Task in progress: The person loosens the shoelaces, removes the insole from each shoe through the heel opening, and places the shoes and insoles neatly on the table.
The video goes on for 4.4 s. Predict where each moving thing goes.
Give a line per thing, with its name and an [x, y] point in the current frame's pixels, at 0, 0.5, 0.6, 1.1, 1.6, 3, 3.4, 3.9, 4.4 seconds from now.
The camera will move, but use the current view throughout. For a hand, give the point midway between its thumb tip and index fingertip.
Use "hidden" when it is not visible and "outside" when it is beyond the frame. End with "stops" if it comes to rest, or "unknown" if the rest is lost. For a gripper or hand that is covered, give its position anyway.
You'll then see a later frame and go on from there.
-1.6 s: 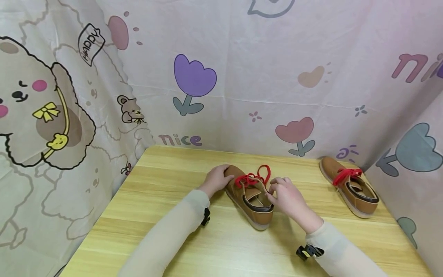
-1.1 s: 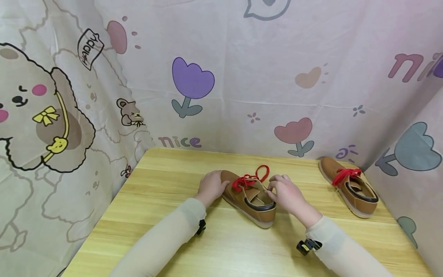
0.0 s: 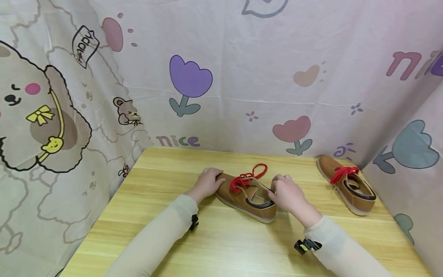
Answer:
left hand: [219, 176] [216, 182] [215, 183] [214, 187] [214, 187] [218, 191] [220, 193] unknown
right hand: [269, 196] [266, 192] [266, 191] [264, 189] [264, 189] [257, 191] [254, 194] [253, 195] [256, 198]

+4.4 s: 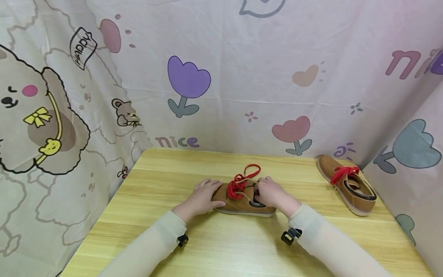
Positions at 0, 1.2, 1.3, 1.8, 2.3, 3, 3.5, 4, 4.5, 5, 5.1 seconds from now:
tan insole: hidden [257, 192] [257, 192] [256, 191] [256, 190] [260, 189] [265, 191] [274, 191] [283, 191] [289, 192] [291, 192]
right hand: [255, 199] [256, 187] [256, 186] [252, 189] [252, 185] [265, 180] [262, 186] [273, 187] [284, 186] [291, 188] [292, 188]

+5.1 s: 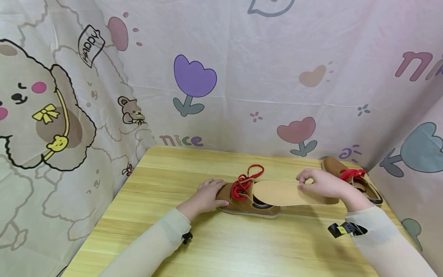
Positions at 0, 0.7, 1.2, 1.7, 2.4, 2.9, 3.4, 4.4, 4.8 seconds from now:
tan insole: [296, 193] [300, 184] [299, 180] [295, 179] [294, 180] [287, 184] stops
right hand: [297, 189] [302, 182] [302, 178] [299, 179] [297, 182] [293, 186] [293, 187] [287, 184] [283, 186]

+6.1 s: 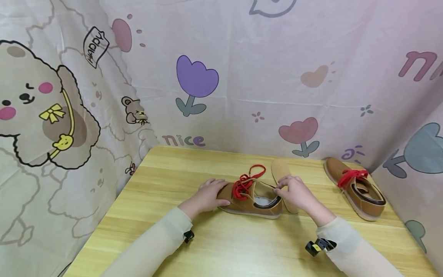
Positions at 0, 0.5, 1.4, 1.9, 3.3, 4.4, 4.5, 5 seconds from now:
brown shoe with red laces: [246, 199] [246, 199] [245, 198] [245, 197] [243, 198] [238, 197] [238, 197] [235, 196]
left hand: [225, 193] [224, 190] [218, 188] [217, 186] [224, 188] [224, 184] stops
right hand: [272, 193] [271, 195] [265, 191] [265, 195] [256, 192] [249, 198] [248, 199] [243, 201]

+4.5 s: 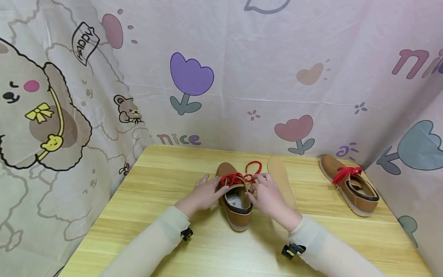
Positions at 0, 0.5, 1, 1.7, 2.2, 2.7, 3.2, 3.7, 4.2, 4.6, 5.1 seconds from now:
brown shoe with red laces: [235, 196] [231, 196] [230, 195] [228, 195] [228, 195] [229, 195] [229, 195] [228, 195] [222, 193] [214, 192] [203, 189]
left hand: [220, 183] [218, 183] [217, 188] [216, 187] [215, 187] [219, 180] [233, 180] [239, 185] [229, 184] [221, 182] [208, 179]
right hand: [244, 198] [240, 200] [238, 194] [237, 196] [244, 192] [253, 192] [258, 194] [264, 197] [268, 197] [275, 198] [284, 197]

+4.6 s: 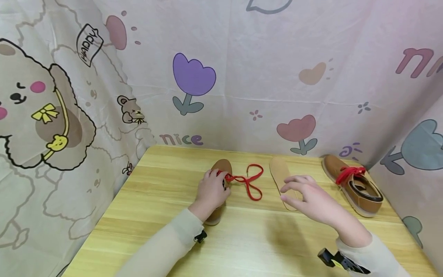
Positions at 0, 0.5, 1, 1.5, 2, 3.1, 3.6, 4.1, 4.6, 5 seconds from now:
brown shoe with red laces: [216, 192] [205, 189] [194, 188] [185, 186] [175, 184] [156, 182] [150, 181] [146, 180] stops
left hand: [223, 181] [211, 179] [199, 176] [189, 175] [178, 173] [158, 170] [152, 169] [148, 168] stops
right hand: [278, 198] [286, 196] [298, 192] [311, 188] [323, 183] [344, 174] [350, 170] [355, 167] [360, 164] [365, 162]

